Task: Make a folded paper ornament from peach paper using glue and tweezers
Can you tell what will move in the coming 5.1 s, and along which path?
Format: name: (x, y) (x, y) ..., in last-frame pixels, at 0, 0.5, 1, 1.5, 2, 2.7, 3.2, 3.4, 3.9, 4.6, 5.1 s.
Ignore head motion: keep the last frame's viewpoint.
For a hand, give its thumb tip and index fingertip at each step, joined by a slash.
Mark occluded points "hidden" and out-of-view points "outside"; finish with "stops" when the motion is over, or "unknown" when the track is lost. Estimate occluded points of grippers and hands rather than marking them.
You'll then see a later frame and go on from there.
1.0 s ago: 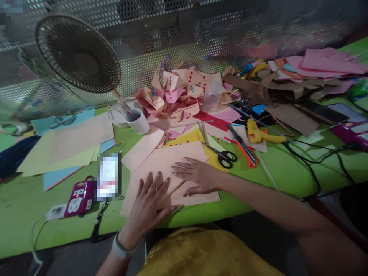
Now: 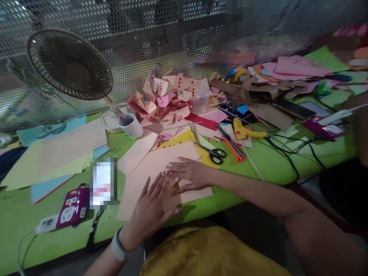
folded peach paper sheet: (159, 168) (161, 168) (162, 171) (162, 175) (161, 177) (163, 176) (184, 155) (202, 144) (191, 169) (188, 192) (176, 178)
left hand: (177, 209)/(172, 177) (180, 221)/(176, 183) (192, 210)/(180, 175) (186, 235)/(173, 189) (159, 252)/(157, 213) (162, 199)/(174, 186) (128, 182)/(132, 175) (142, 207)/(147, 210) (161, 165)/(183, 154) (183, 187)/(181, 182) unknown
right hand: (179, 191)/(168, 174) (182, 191)/(170, 171) (193, 183)/(182, 160) (193, 183)/(181, 159) (190, 177)/(182, 162) (200, 173)/(194, 173) (247, 136)/(237, 133) (262, 124)/(248, 116) (269, 238)/(247, 244) (193, 151)/(186, 133) (194, 153)/(199, 152)

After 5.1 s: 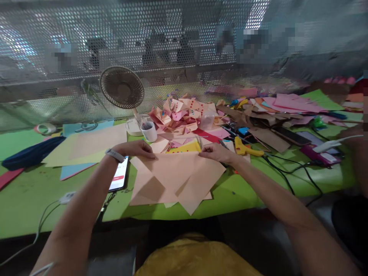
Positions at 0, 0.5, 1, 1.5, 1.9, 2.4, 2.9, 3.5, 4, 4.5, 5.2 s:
folded peach paper sheet: (181, 175) (179, 158) (177, 158) (179, 160) (179, 161) (178, 160) (178, 160) (178, 157) (179, 157) (180, 158) (177, 154)
right hand: (198, 155)/(202, 157) (199, 148)/(203, 150) (198, 150)/(196, 147) (198, 152)/(194, 147) (196, 155)/(193, 152) (198, 163)/(192, 153) (197, 159)/(194, 151) (200, 159)/(197, 152) (201, 157)/(199, 152) (202, 152)/(201, 148) (202, 147)/(202, 144)

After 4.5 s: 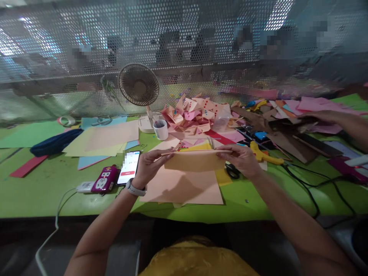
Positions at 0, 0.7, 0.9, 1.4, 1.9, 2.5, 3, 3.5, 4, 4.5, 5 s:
folded peach paper sheet: (194, 159) (191, 155) (191, 155) (186, 158) (186, 159) (184, 167) (182, 170) stops
left hand: (172, 156)/(173, 152) (169, 147)/(168, 144) (167, 146)/(165, 144) (165, 144)/(163, 144) (165, 147)/(164, 148) (171, 153)/(168, 157) (170, 162)/(165, 166) (167, 164)/(180, 151) (174, 167)/(190, 163) (172, 168)/(186, 164) (157, 165)/(172, 157)
right hand: (217, 155)/(215, 151) (219, 149)/(218, 146) (219, 148)/(219, 145) (219, 144)/(219, 143) (218, 145)/(218, 144) (207, 153)/(209, 150) (201, 162)/(202, 161) (203, 162)/(193, 153) (201, 168)/(188, 164) stops

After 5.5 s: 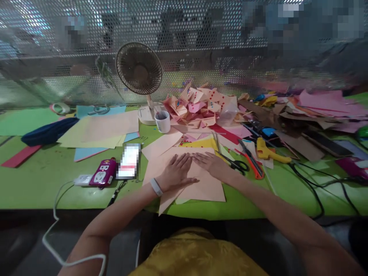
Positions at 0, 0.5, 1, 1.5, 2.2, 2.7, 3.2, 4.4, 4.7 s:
folded peach paper sheet: (182, 169) (185, 167) (184, 167) (185, 167) (198, 154) (187, 160) hidden (173, 161) (174, 160)
red and black utility knife: (252, 161) (252, 161) (252, 161) (252, 161) (252, 161) (252, 161) (251, 158) (216, 160) (216, 160)
left hand: (197, 182)/(193, 159) (197, 181)/(193, 158) (193, 182)/(190, 158) (183, 182)/(181, 157) (177, 165)/(176, 142) (188, 159)/(173, 138) unknown
right hand: (206, 164)/(192, 159) (216, 161)/(204, 153) (191, 174)/(190, 157) (200, 172)/(199, 156) (222, 158)/(222, 158) (192, 183)/(189, 177) (248, 158)/(249, 154) (219, 166)/(212, 158) (218, 166)/(211, 159)

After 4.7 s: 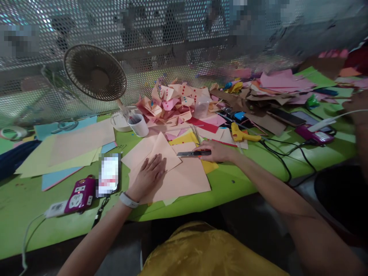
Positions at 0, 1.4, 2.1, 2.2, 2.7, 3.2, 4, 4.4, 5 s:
red and black utility knife: (197, 153) (200, 154) (195, 156) (194, 156) (192, 158) (190, 161) (185, 165) (183, 166) (180, 171)
right hand: (200, 159)/(193, 153) (204, 158)/(197, 152) (198, 159)/(192, 155) (197, 159)/(191, 155) (198, 160)/(191, 156) (194, 162)/(189, 158) (190, 168)/(183, 163) (186, 170)/(181, 163) (185, 174)/(180, 168)

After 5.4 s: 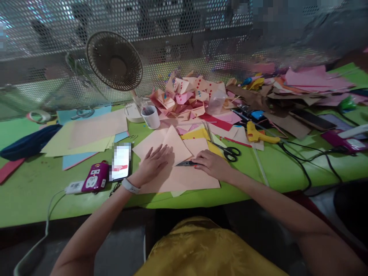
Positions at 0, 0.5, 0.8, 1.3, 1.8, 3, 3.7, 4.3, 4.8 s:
red and black utility knife: (190, 163) (185, 164) (183, 167) (180, 169) (176, 172) (171, 174) (167, 176) (164, 178) (199, 154)
left hand: (167, 163)/(173, 152) (161, 165)/(170, 157) (160, 165)/(169, 157) (161, 165)/(170, 158) (160, 166)/(169, 157) (158, 166)/(165, 159) (159, 166)/(165, 159) (159, 168)/(166, 158) (160, 163)/(161, 157)
right hand: (195, 167)/(190, 162) (188, 168)/(183, 163) (189, 170)/(184, 166) (185, 172)/(180, 168) (183, 175)/(178, 171) (178, 177)/(173, 172) (174, 180)/(170, 175) (170, 182)/(165, 176) (210, 160)/(205, 154)

